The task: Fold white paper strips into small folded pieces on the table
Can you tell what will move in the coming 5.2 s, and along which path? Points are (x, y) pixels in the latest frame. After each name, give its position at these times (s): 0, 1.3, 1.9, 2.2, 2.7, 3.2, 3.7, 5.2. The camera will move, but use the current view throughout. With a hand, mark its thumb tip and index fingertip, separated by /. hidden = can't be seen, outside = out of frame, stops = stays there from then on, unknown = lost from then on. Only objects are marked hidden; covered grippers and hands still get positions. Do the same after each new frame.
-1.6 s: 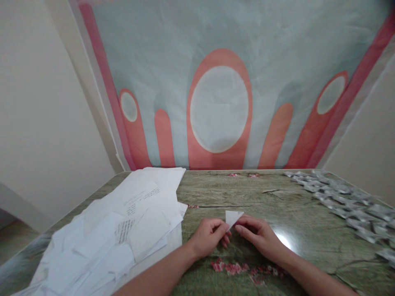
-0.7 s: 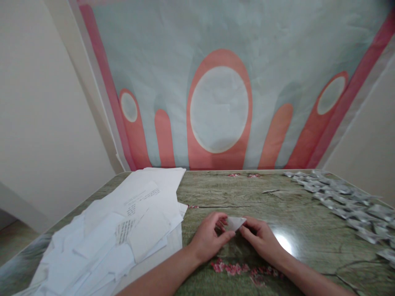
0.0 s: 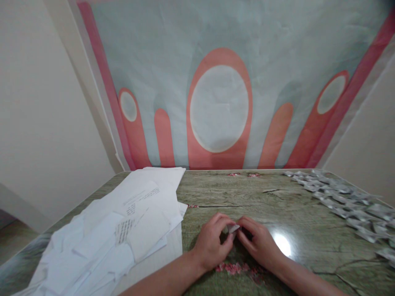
left hand: (232, 237)/(238, 227) (233, 245)/(235, 230) (238, 256)/(236, 230) (235, 247)/(236, 229) (233, 241)/(234, 235) (230, 233)/(230, 234) (225, 230)/(225, 232) (224, 226)/(222, 228)

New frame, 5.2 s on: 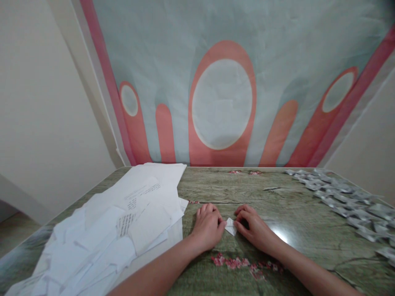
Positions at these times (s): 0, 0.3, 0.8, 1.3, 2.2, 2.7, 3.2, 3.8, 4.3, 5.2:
left hand: (224, 222)/(222, 224) (224, 223)/(222, 224) (225, 225)/(230, 215) (228, 235)/(232, 222) (224, 239)/(228, 224) (225, 236)/(226, 226) (229, 243)/(228, 233) (227, 239)/(229, 235) (229, 226)/(229, 217) (232, 224)/(231, 226)
right hand: (237, 223)/(238, 226) (237, 223)/(238, 226) (236, 223)/(240, 226) (236, 222)/(238, 223) (238, 222)/(237, 223) (238, 224)/(233, 220) (239, 234)/(230, 227) (243, 232)/(237, 231) (242, 230)/(235, 229) (238, 228)/(238, 231)

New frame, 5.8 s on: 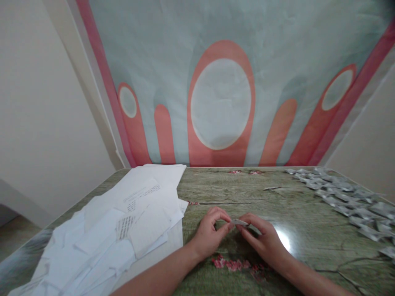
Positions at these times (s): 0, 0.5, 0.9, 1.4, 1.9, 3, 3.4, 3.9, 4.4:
small folded white paper: (238, 223) (234, 230) (233, 229) stops
left hand: (234, 225)/(233, 225) (228, 234)/(231, 234) (232, 237)/(230, 235) (230, 229)/(228, 231) (229, 229)/(226, 229) (231, 230)/(233, 228) (231, 231)/(234, 231) (235, 244)/(234, 230) (232, 243)/(230, 232)
right hand: (240, 228)/(238, 231) (239, 231)/(241, 238) (239, 233)/(239, 238) (239, 228)/(242, 235) (240, 228)/(242, 232) (239, 227)/(240, 230) (240, 236)/(233, 232) (239, 239)/(236, 237) (244, 236)/(241, 237)

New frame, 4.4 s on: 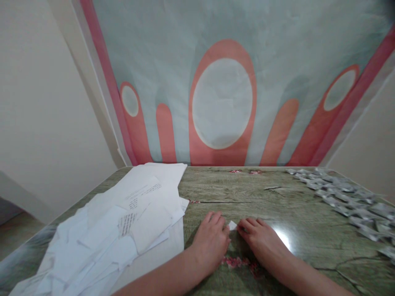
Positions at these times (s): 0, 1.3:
right hand: (244, 234)/(241, 235) (240, 227)/(237, 229)

